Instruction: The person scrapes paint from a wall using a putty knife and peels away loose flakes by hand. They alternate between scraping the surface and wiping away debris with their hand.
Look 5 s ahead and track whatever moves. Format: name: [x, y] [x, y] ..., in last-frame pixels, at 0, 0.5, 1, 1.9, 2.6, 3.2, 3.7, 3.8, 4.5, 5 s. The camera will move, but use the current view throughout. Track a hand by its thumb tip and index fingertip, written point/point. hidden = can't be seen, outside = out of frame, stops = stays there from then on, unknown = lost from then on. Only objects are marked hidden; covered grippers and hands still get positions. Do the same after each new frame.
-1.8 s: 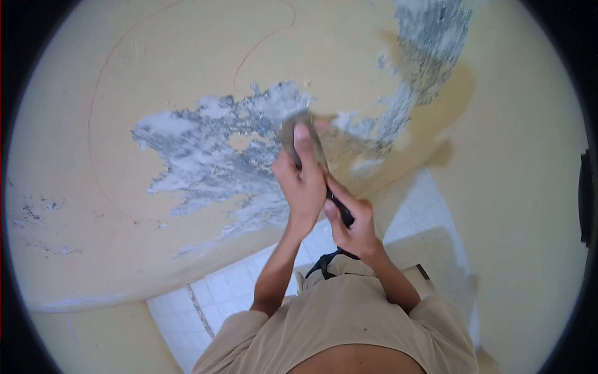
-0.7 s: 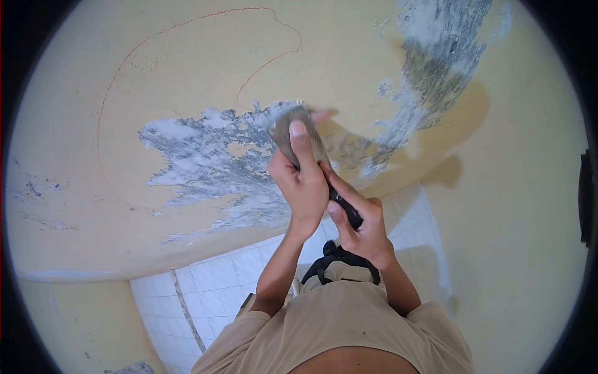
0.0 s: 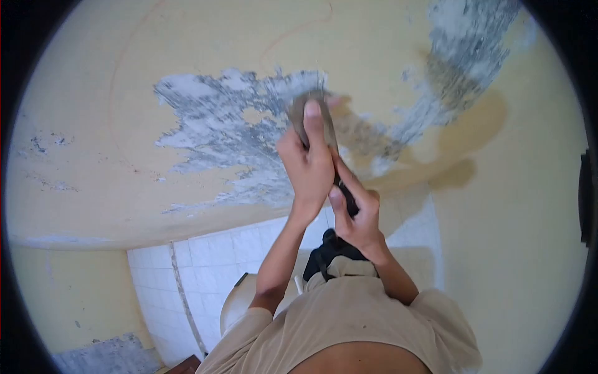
metal putty knife with black handle: [328, 146] [334, 112] [328, 135] [325, 137] [323, 148] [327, 145] [330, 144] [329, 145] [326, 146] [333, 133]
left hand: [313, 104]/[336, 104] [321, 61]/[348, 78] [317, 92]/[340, 100] [320, 94]/[335, 106] [324, 106]/[340, 115] [328, 101]/[342, 112] [327, 102]/[341, 110] [328, 103]/[344, 114] [323, 99]/[339, 110] [334, 85]/[347, 94]
right hand: [332, 192]/[334, 157] [337, 170]/[336, 129] [331, 183]/[331, 146] [319, 181]/[328, 145] [312, 189]/[322, 159] [320, 190]/[326, 154] [324, 187]/[333, 151] [325, 193]/[328, 158] [323, 187]/[333, 150] [328, 180]/[335, 140]

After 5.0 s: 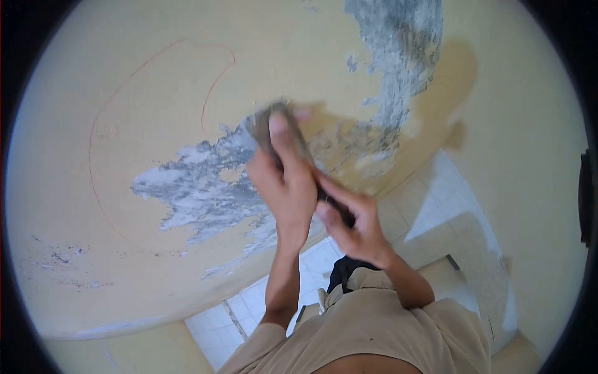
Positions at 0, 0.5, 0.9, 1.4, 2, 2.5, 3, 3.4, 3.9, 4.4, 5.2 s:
metal putty knife with black handle: [303, 161] [300, 194] [273, 248] [266, 249] [269, 254] [265, 260] [259, 260] [267, 265] [272, 259] [267, 261] [291, 267]
left hand: [276, 118]/[300, 116] [259, 164]/[286, 156] [238, 225]/[263, 220] [238, 224]/[262, 220] [247, 223]/[271, 223] [245, 236]/[268, 234] [240, 237]/[261, 235] [248, 241]/[271, 237] [254, 236]/[277, 234] [246, 238]/[269, 236] [269, 247]/[289, 241]
right hand: [320, 208]/[312, 165] [327, 227]/[319, 185] [287, 131]/[301, 80] [254, 153]/[275, 87] [257, 173]/[268, 116] [292, 112]/[298, 99] [283, 108]/[288, 107] [325, 102]/[331, 98] [285, 116]/[288, 110] [304, 100]/[319, 113] outside

